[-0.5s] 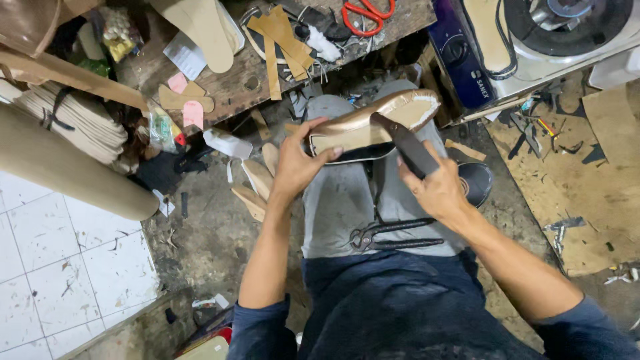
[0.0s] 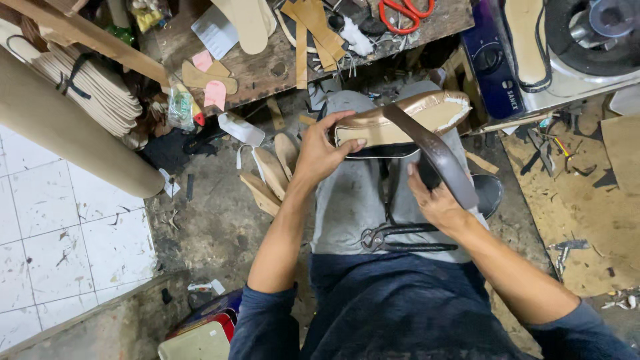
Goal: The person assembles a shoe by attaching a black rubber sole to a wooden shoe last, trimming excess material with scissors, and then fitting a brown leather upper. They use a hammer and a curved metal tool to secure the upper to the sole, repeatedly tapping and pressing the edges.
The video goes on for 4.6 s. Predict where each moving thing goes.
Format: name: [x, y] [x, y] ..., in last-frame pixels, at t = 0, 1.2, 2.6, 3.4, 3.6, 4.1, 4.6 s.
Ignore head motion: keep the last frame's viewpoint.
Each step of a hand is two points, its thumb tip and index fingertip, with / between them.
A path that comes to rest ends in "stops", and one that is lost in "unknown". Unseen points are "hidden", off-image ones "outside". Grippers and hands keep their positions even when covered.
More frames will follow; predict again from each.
brown leather shoe on wooden last: [400, 124] [400, 120] [394, 137] [384, 105] [376, 108] [381, 116] [380, 113]
cobbler's hammer with black handle: [435, 160] [433, 164] [472, 228] [465, 253] stops
black metal pincers: [400, 238] [400, 238] [400, 238] [388, 228] [399, 189] [399, 165] [389, 149]
left hand: [361, 144]/[353, 113] [361, 141]/[352, 110] [358, 167]/[353, 134] [384, 117]/[385, 91] [363, 125]/[360, 100] [363, 141]/[372, 117] [361, 130]/[369, 107]
right hand: [408, 164]/[416, 162] [408, 166]/[421, 162] [478, 227]/[478, 212] [381, 229]/[384, 215] [395, 185]/[392, 180] [395, 173]/[395, 164] [382, 153]/[395, 150]

